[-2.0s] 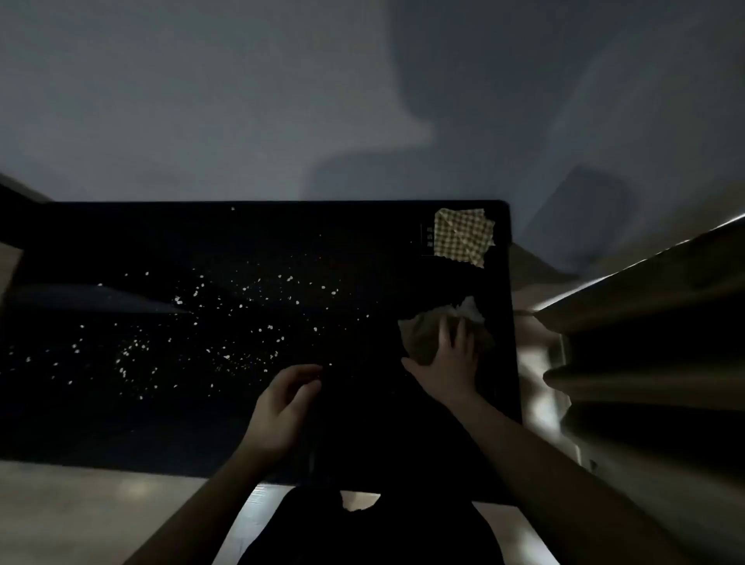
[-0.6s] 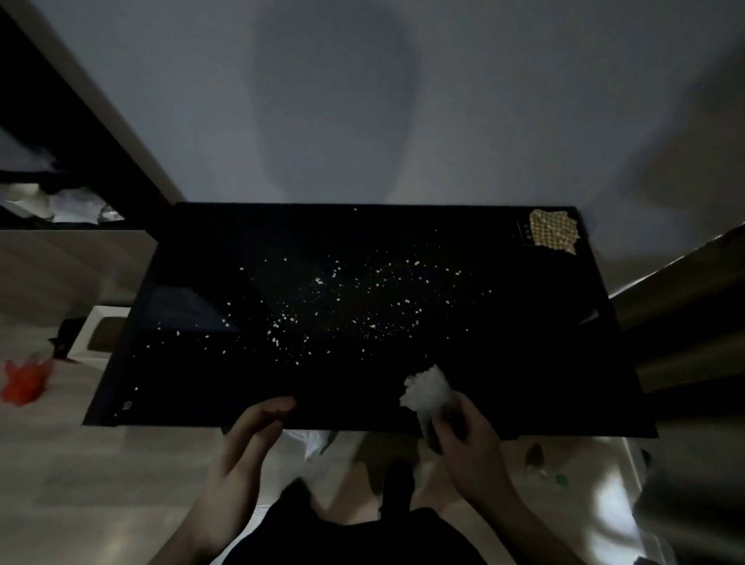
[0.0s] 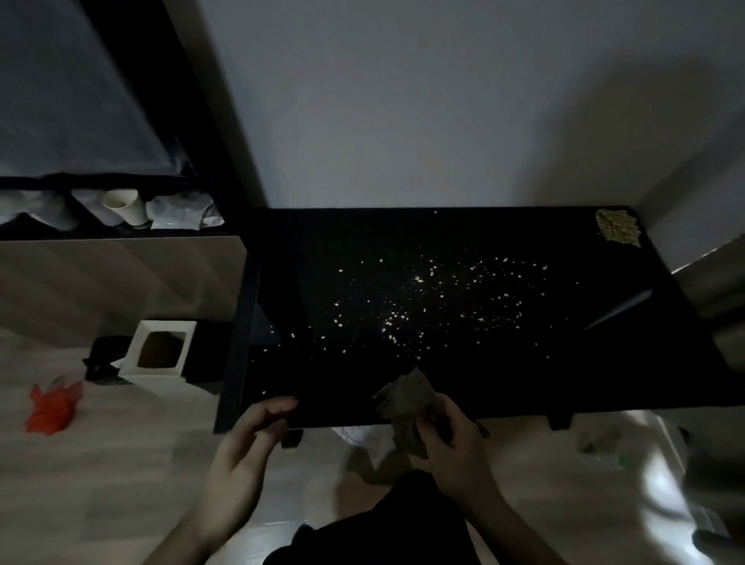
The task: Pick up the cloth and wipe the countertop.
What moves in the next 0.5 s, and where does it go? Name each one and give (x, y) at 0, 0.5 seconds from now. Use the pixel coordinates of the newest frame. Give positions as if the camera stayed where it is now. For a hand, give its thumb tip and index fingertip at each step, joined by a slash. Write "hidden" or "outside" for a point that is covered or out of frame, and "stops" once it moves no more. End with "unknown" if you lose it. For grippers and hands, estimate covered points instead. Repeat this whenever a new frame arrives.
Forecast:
gray cloth: (407, 405) (328, 374)
left hand: (281, 423)/(302, 407) (198, 388)/(217, 378)
right hand: (417, 413)/(415, 397) (333, 382)/(325, 372)

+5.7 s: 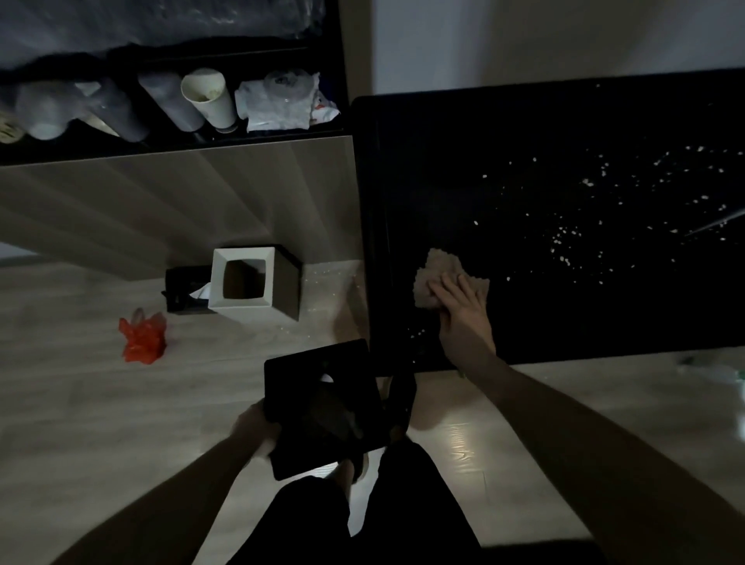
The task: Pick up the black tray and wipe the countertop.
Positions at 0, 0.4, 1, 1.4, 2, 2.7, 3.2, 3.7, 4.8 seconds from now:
gray cloth: (447, 280) (425, 314) (385, 392) (439, 398) (572, 371) (629, 258) (548, 254) (493, 382) (470, 283)
black square tray: hidden hidden (317, 435) (330, 452) (450, 469) (463, 444) (468, 430) (475, 418) (482, 407)
right hand: (440, 309)/(432, 281) (426, 348)/(411, 319) (397, 413)/(391, 382) (452, 417)/(451, 387) (595, 388)/(585, 359) (643, 268)/(641, 245) (533, 273)/(535, 242) (503, 401)/(485, 380) (482, 303)/(461, 285)

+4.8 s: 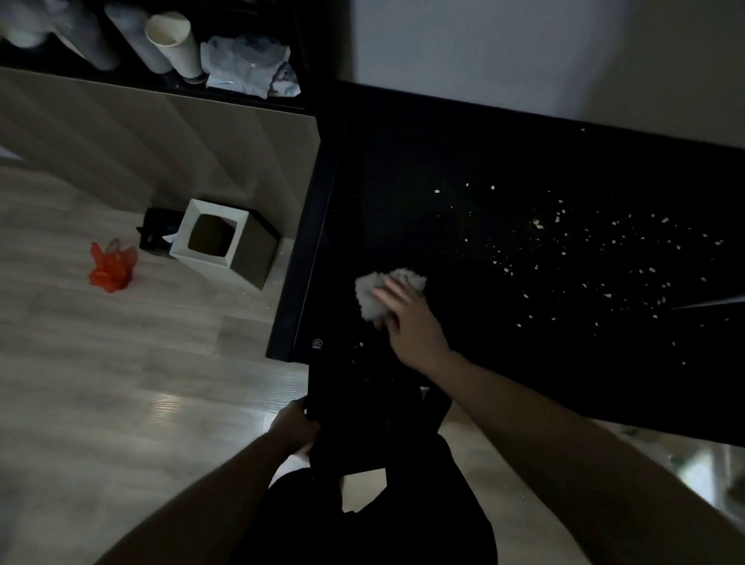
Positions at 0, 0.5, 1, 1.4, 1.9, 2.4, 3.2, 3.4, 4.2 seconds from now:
gray cloth: (384, 291) (409, 379) (579, 291) (525, 322) (439, 372) (545, 239) (414, 396) (448, 341) (478, 233)
black square tray: (364, 415) (358, 420) (382, 419) (393, 419) (389, 421) (397, 416) (390, 425) (393, 419) (398, 415)
left hand: (317, 424)/(322, 405) (310, 426)/(316, 404) (337, 425)/(342, 404) (349, 423)/(353, 404) (349, 422)/(352, 407) (357, 423)/(353, 401) (351, 422)/(351, 401) (347, 424)/(349, 406) (355, 422)/(353, 404)
right hand: (389, 314)/(376, 291) (427, 396)/(419, 365) (585, 303)/(586, 280) (516, 347)/(521, 314) (452, 389)/(450, 359) (553, 253)/(550, 229) (429, 405)/(418, 382) (461, 359)/(457, 333) (476, 255)/(469, 231)

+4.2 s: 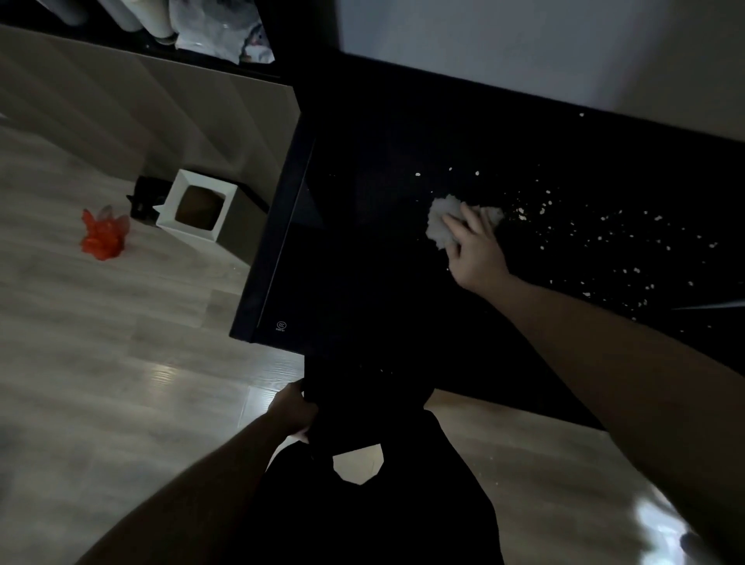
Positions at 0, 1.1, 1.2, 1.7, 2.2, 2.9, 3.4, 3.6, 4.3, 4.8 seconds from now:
gray cloth: (456, 221) (464, 182) (471, 159) (418, 175) (357, 354) (367, 213) (392, 368) (428, 373) (500, 297) (461, 362)
black square tray: (361, 402) (360, 398) (362, 397) (360, 393) (344, 400) (354, 402) (366, 399) (380, 401) (410, 421) (422, 420)
left hand: (315, 406)/(318, 387) (316, 406)/(317, 388) (317, 406)/(319, 388) (316, 404)/(318, 387) (305, 405)/(309, 386) (310, 409)/(313, 389) (325, 423)/(327, 403) (344, 428)/(341, 405) (364, 426)/(366, 405) (376, 422)/(377, 400)
right hand: (452, 244)/(448, 219) (474, 197)/(470, 170) (482, 171)/(477, 147) (422, 202)/(411, 169) (376, 373)/(350, 354) (384, 233)/(363, 200) (426, 375)/(387, 360) (454, 383)/(432, 360) (503, 325)/(501, 293) (482, 382)/(472, 351)

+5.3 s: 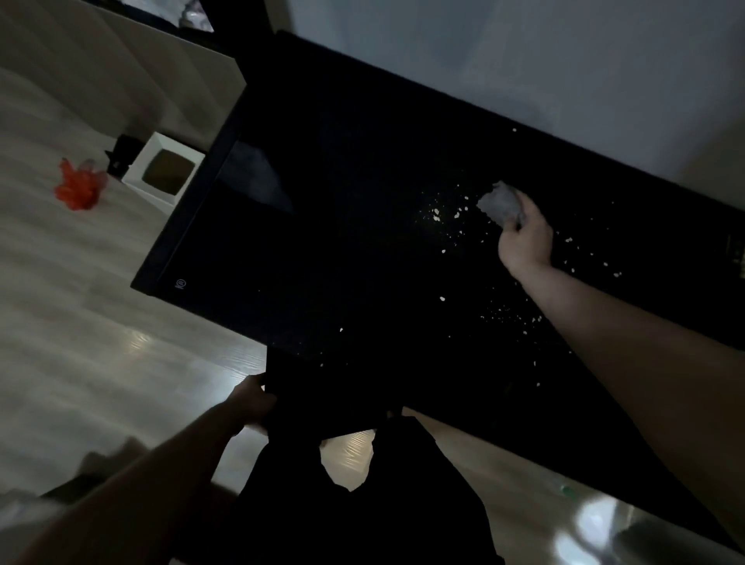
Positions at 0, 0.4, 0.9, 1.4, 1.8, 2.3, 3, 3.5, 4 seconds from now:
gray cloth: (501, 205) (469, 199) (330, 351) (429, 301) (478, 279) (330, 390) (358, 314) (343, 422) (587, 363)
black square tray: (331, 389) (337, 394) (325, 404) (331, 418) (334, 415) (322, 422) (321, 414) (331, 431) (389, 451)
left hand: (274, 400)/(281, 383) (285, 407)/(292, 389) (277, 410)/(286, 393) (274, 419)/(285, 399) (280, 416)/(288, 397) (272, 416)/(286, 393) (265, 420)/(277, 394) (287, 436)/(294, 407) (342, 454)/(341, 423)
right hand: (509, 221)/(512, 193) (461, 221)/(466, 191) (344, 375)/(325, 344) (442, 321)/(446, 292) (471, 304)/(477, 275) (339, 413)/(332, 380) (359, 337)/(355, 305) (360, 435)/(352, 406) (597, 384)/(603, 356)

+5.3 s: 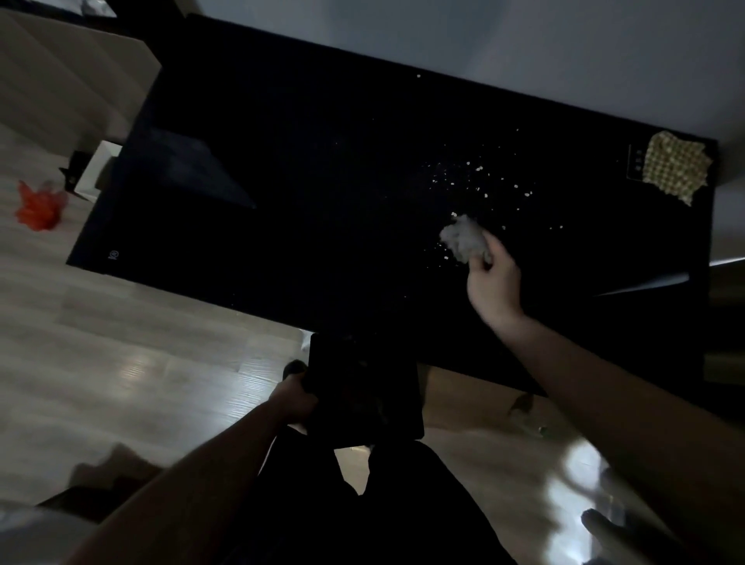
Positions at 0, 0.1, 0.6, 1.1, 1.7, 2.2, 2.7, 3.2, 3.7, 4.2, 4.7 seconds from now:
gray cloth: (466, 239) (475, 216) (422, 280) (407, 314) (473, 153) (403, 200) (374, 366) (519, 211) (435, 292) (434, 314) (532, 284)
left hand: (311, 404)/(314, 395) (313, 402)/(316, 393) (324, 396)/(327, 391) (322, 396)/(325, 390) (323, 390)/(322, 381) (323, 386)/(322, 373) (319, 393)/(319, 385) (317, 397)/(321, 385) (320, 399)/(320, 388) (323, 400)/(325, 390) (325, 400)/(327, 387)
right hand: (472, 254)/(474, 230) (479, 227)/(482, 204) (422, 306)/(419, 276) (422, 323)/(414, 302) (477, 159)/(476, 147) (404, 223)/(398, 197) (400, 377)/(370, 354) (527, 227)/(525, 199) (445, 314)/(433, 288) (456, 333)/(446, 303) (536, 310)/(534, 281)

